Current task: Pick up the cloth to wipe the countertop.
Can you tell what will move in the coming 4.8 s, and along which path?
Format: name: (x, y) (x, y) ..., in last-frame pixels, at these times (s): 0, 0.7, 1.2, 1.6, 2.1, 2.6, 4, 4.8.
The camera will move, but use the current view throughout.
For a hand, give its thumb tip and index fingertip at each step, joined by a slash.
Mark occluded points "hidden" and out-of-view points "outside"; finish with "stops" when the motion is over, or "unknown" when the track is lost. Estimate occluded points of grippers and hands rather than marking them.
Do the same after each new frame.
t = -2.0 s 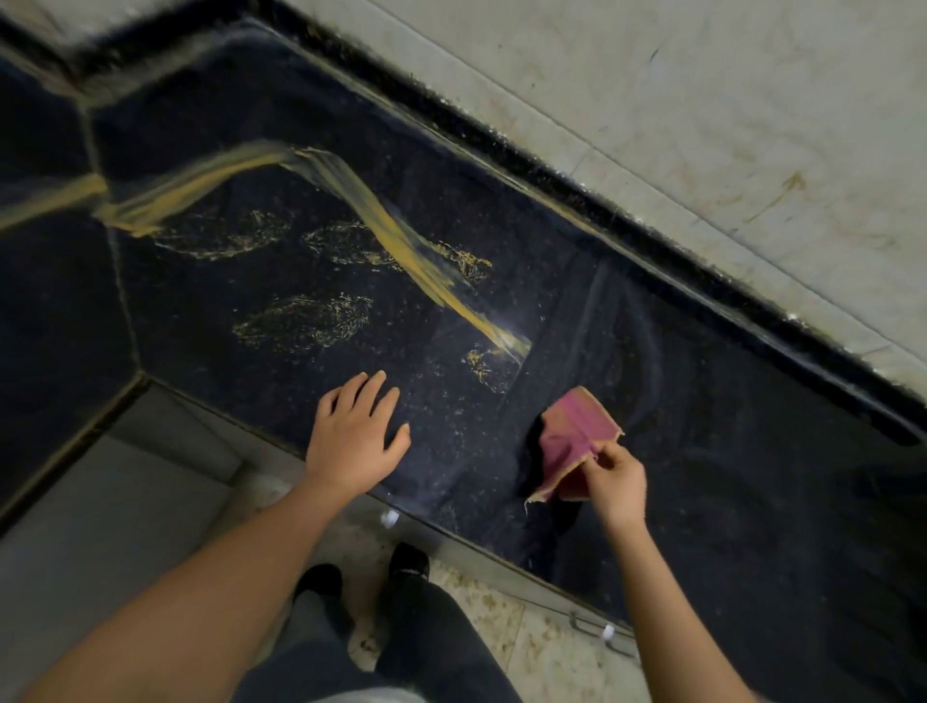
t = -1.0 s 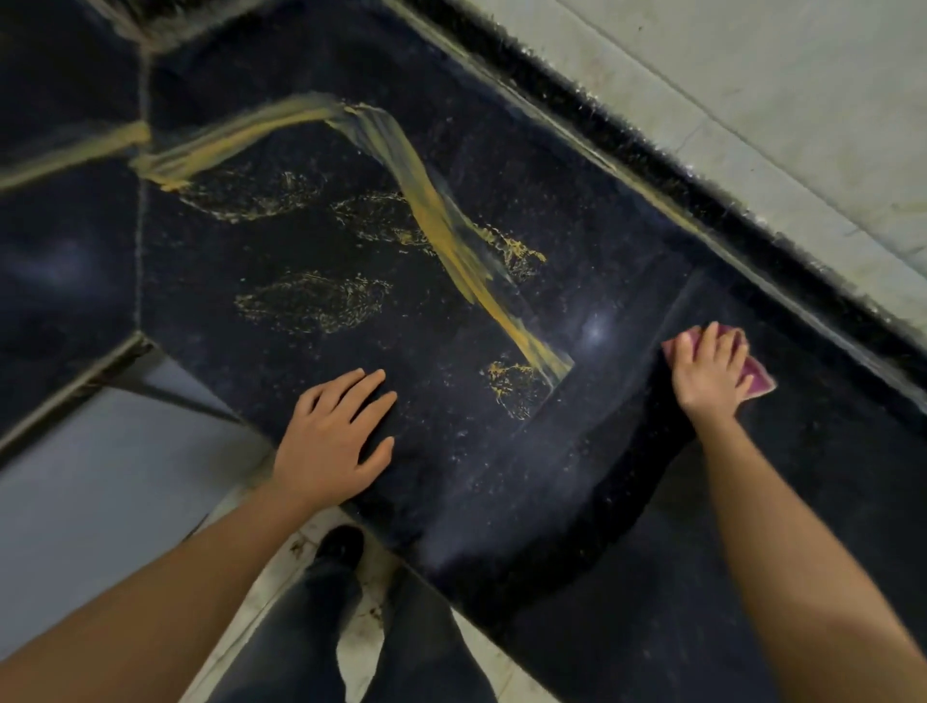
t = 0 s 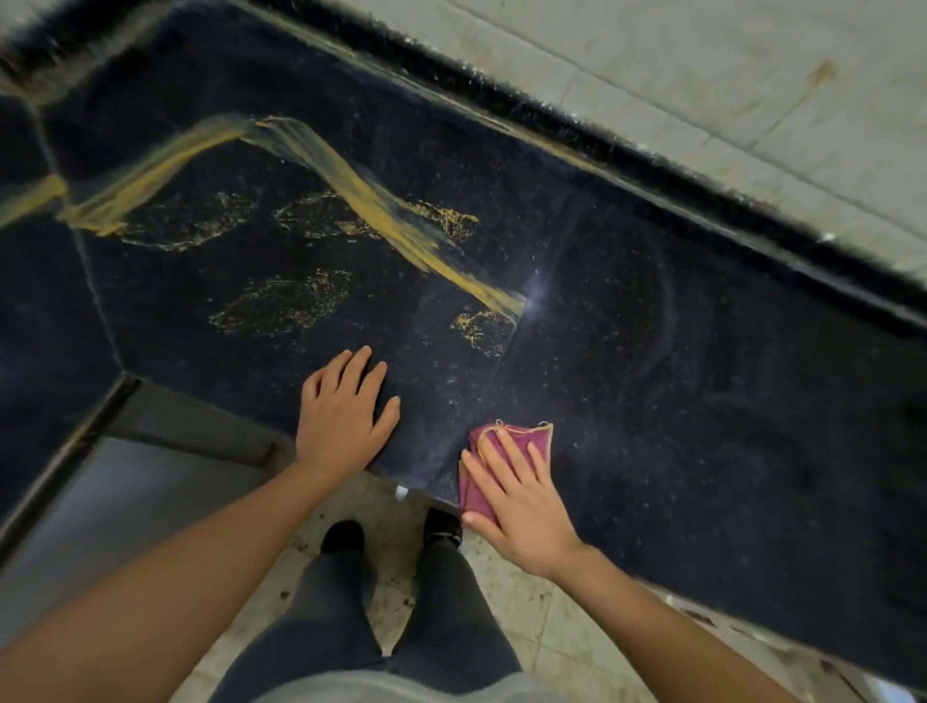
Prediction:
pink cloth: (503, 464) (598, 302) (587, 198) (528, 262) (446, 443) (491, 335) (439, 343) (269, 482)
left hand: (391, 395)/(371, 377) (353, 375)/(339, 360) (354, 357)/(334, 352) (351, 372)/(333, 357) (355, 378)/(336, 365) (357, 376)/(339, 363) (357, 373)/(338, 360) (181, 331)/(171, 306)
right hand: (465, 501)/(474, 457) (567, 298)/(587, 275) (553, 188)/(572, 174) (487, 274)/(502, 243) (400, 462)/(414, 439) (470, 331)/(476, 307) (408, 376)/(403, 340) (250, 476)/(251, 447)

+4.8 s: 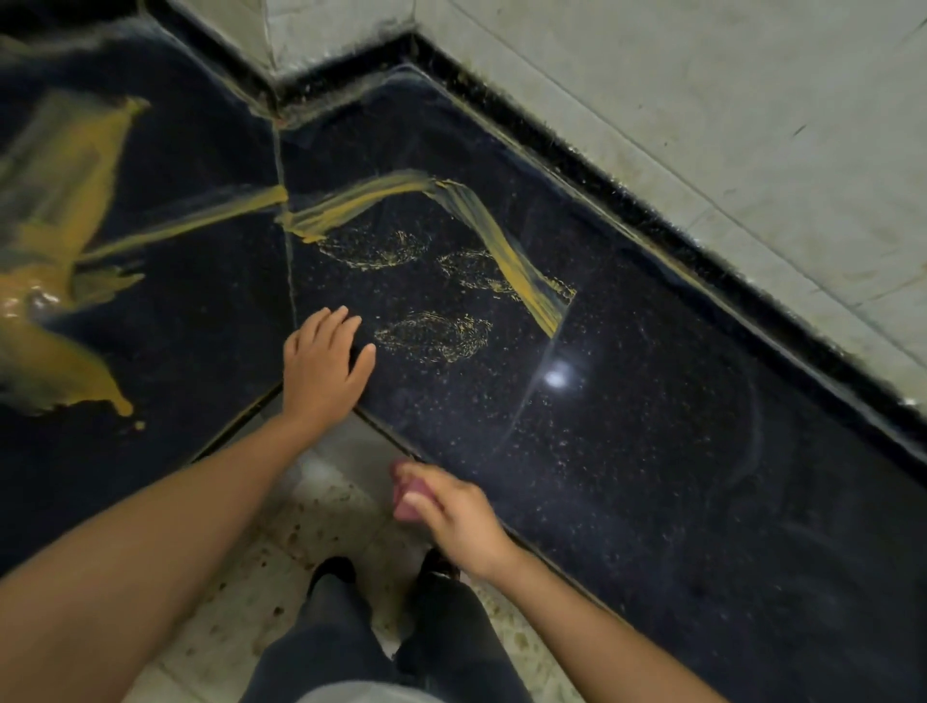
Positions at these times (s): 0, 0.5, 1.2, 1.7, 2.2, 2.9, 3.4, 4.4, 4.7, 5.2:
pink cloth: (410, 493) (612, 306) (604, 233) (539, 306) (452, 434) (582, 285) (566, 205) (389, 417) (521, 288) (517, 183)
left hand: (368, 341)/(352, 315) (366, 331)/(339, 312) (375, 329)/(340, 314) (371, 335)/(339, 317) (371, 342)/(347, 300) (353, 339)/(338, 311) (359, 321)/(340, 302) (354, 336)/(339, 313) stops
right hand: (402, 483)/(395, 456) (611, 299)/(612, 298) (585, 226)/(595, 216) (516, 307)/(522, 286) (416, 445)/(409, 439) (573, 279)/(586, 268) (551, 199)/(561, 193) (356, 430)/(353, 414) (519, 281)/(527, 264) (514, 176)/(521, 171)

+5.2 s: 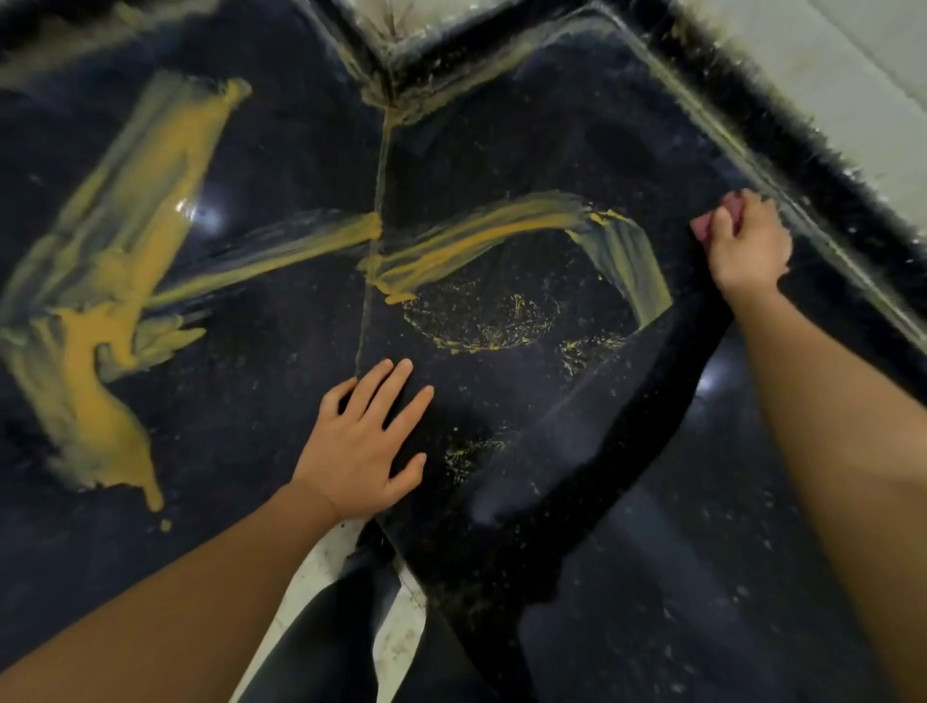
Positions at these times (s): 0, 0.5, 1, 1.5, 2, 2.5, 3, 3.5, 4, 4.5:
pink cloth: (723, 219) (566, 356) (377, 614) (606, 420) (700, 182) (608, 204) (411, 465) (368, 499) (649, 260) (576, 120)
left hand: (422, 445)/(421, 385) (423, 446)/(417, 389) (408, 423)/(427, 378) (326, 378)/(320, 320) (330, 384)/(318, 349) (329, 382)/(315, 346) (330, 377)/(319, 328) (331, 383)/(320, 332) (327, 388)/(320, 357) (327, 365)/(322, 349)
right hand: (722, 212)/(737, 198) (557, 361)/(553, 332) (331, 625)/(330, 587) (607, 423)/(637, 384) (703, 145)/(699, 158) (602, 194)/(597, 188) (382, 484)/(384, 439) (371, 469)/(371, 420) (641, 240)/(686, 222) (572, 102)/(587, 88)

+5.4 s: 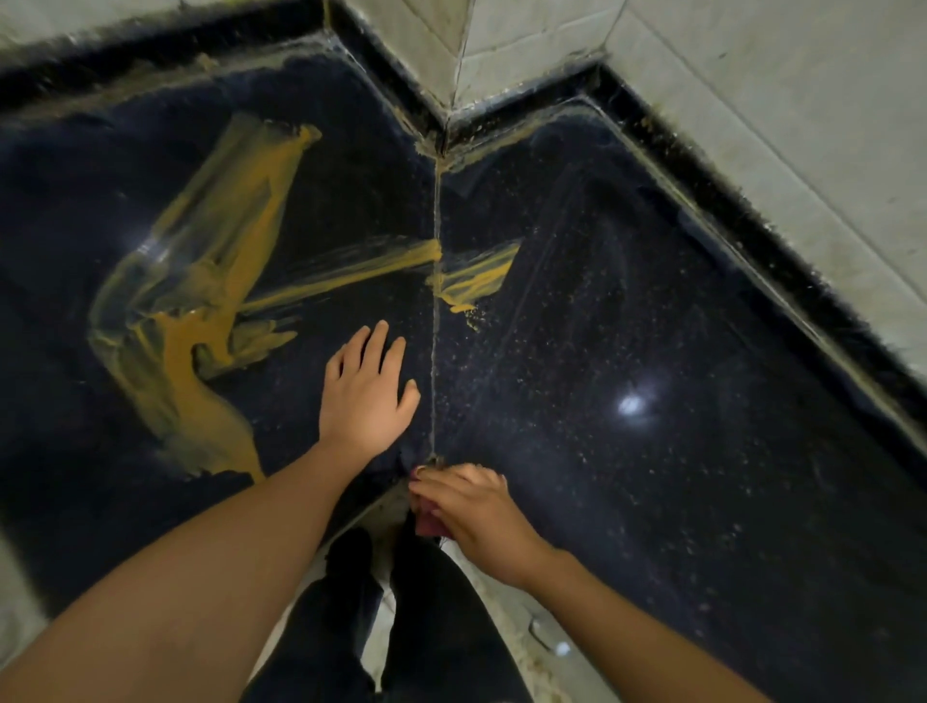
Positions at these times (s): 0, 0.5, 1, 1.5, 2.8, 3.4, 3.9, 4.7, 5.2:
pink cloth: (433, 507) (593, 283) (499, 164) (468, 330) (476, 169) (427, 252) (433, 403) (517, 425) (438, 406)
left hand: (410, 375)/(397, 330) (407, 384)/(389, 366) (406, 382)/(389, 354) (406, 381)/(388, 356) (408, 384)/(392, 361) (406, 380)/(388, 350) (343, 370)/(358, 352) (345, 421)/(351, 393) (190, 447)/(191, 421)
right hand: (431, 504)/(408, 484) (600, 264)/(594, 254) (496, 147)/(488, 143) (465, 327)/(448, 320) (475, 148)/(471, 140) (419, 243)/(410, 231) (425, 394)/(416, 374) (538, 394)/(530, 388) (452, 361)/(439, 367)

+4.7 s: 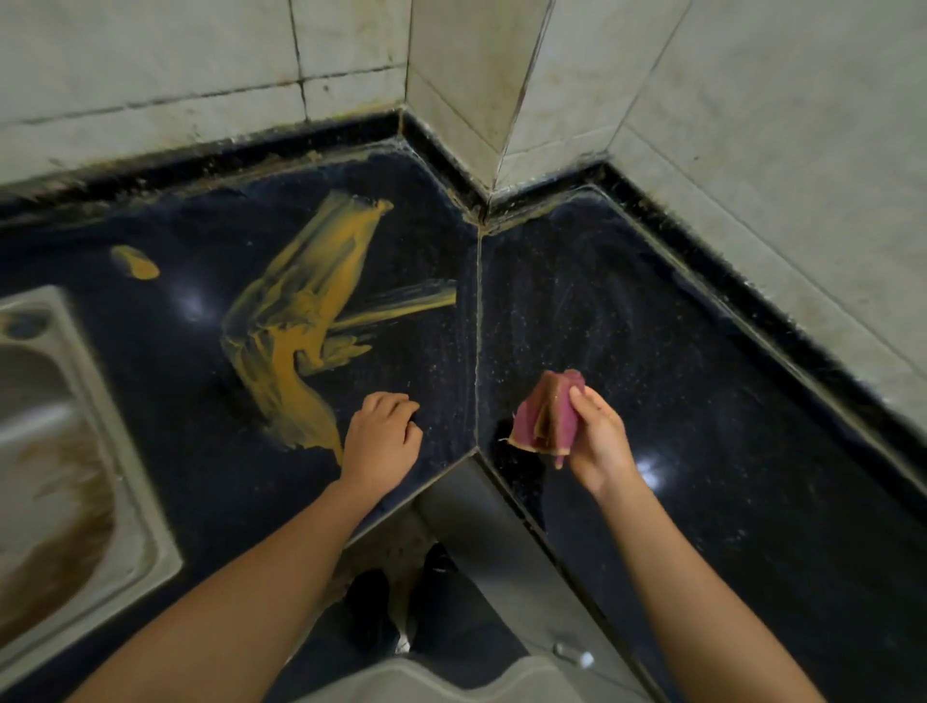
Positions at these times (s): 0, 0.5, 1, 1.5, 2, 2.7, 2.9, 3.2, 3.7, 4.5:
pink cloth: (549, 415) (486, 398) (450, 362) (462, 304) (436, 233) (425, 318) (425, 385) (421, 441) (444, 286) (361, 187)
left hand: (411, 411)/(414, 392) (296, 419)/(294, 403) (221, 432)/(212, 410) (240, 431)/(206, 398) (242, 425)/(216, 421) (240, 429)/(209, 410) (238, 424)/(202, 397) (239, 424)/(201, 398) (223, 377)/(177, 348) (222, 373)/(191, 370)
right hand: (565, 390)/(559, 385) (498, 363)/(488, 366) (459, 324)/(450, 327) (466, 307)/(476, 281) (442, 228)/(437, 210) (424, 317)/(420, 310) (427, 385)/(419, 380) (419, 436)/(407, 437) (452, 279)/(446, 268) (362, 187)/(351, 176)

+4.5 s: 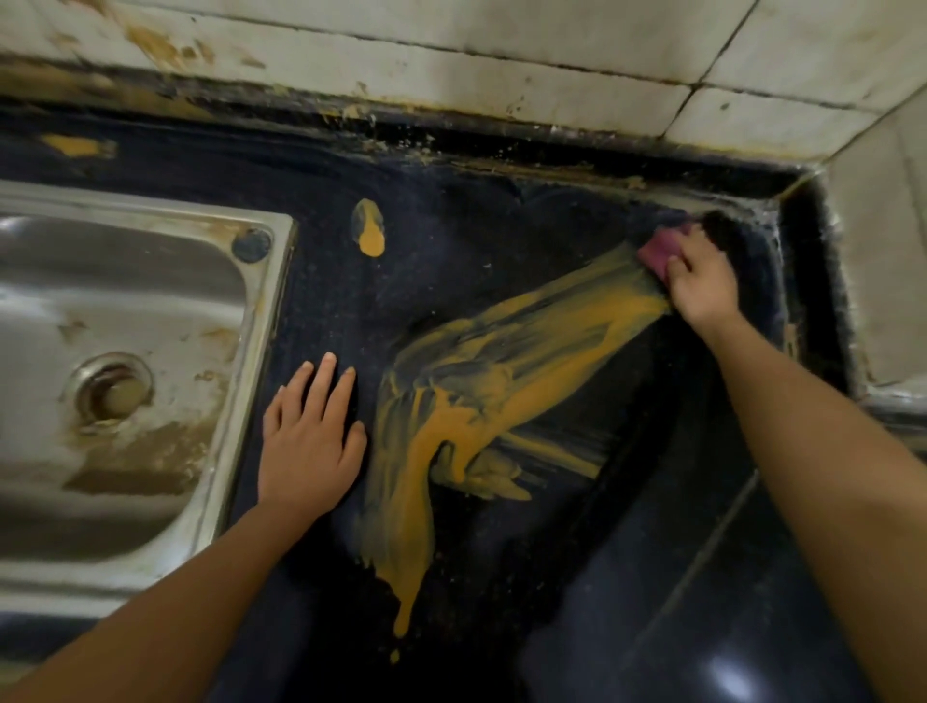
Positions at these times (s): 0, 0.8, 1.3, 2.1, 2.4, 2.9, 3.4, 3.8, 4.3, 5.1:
pink cloth: (665, 252) (494, 529) outside (664, 480) (684, 336) (610, 227) (513, 386) (415, 562) outside (615, 425)
left hand: (359, 417)/(343, 376) (215, 459)/(215, 412) (228, 507)/(231, 454) (329, 456)/(323, 402) (339, 451)/(326, 401) (341, 448)/(326, 406) (344, 446)/(330, 394) (339, 445)/(327, 383) (341, 445)/(328, 381) (331, 448)/(320, 381)
right hand: (667, 256)/(663, 229) (499, 548)/(495, 491) outside (695, 468)/(685, 451) (708, 322)/(696, 303) (626, 236)/(606, 211) (532, 410)/(505, 368) (431, 598)/(416, 542) outside (633, 443)/(635, 397)

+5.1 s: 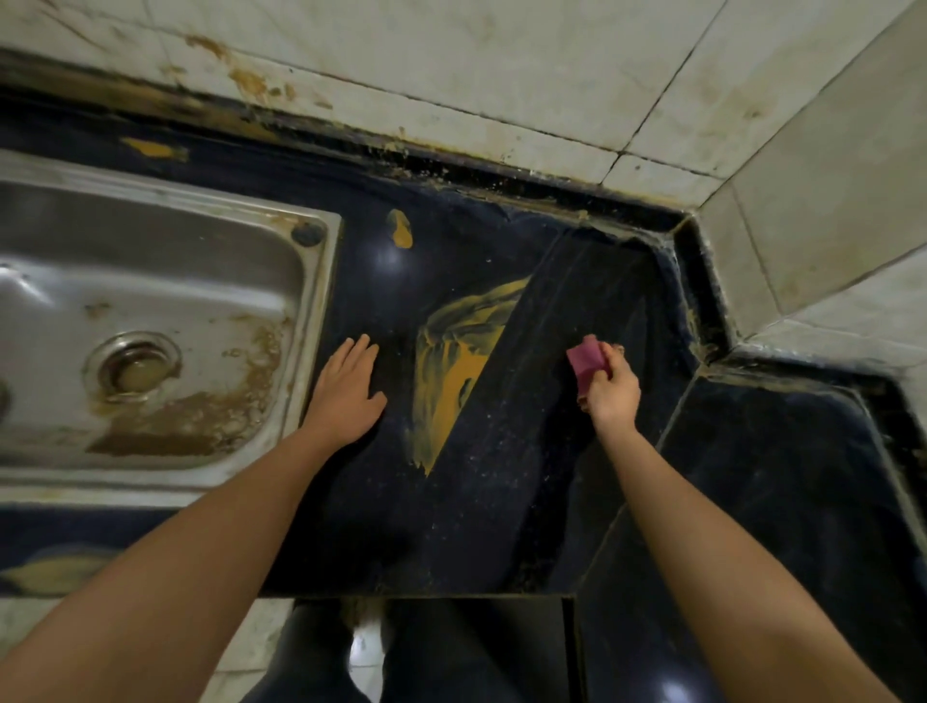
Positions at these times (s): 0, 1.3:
pink cloth: (587, 365) (480, 351)
right hand: (601, 373)/(599, 345) (497, 359)/(474, 348)

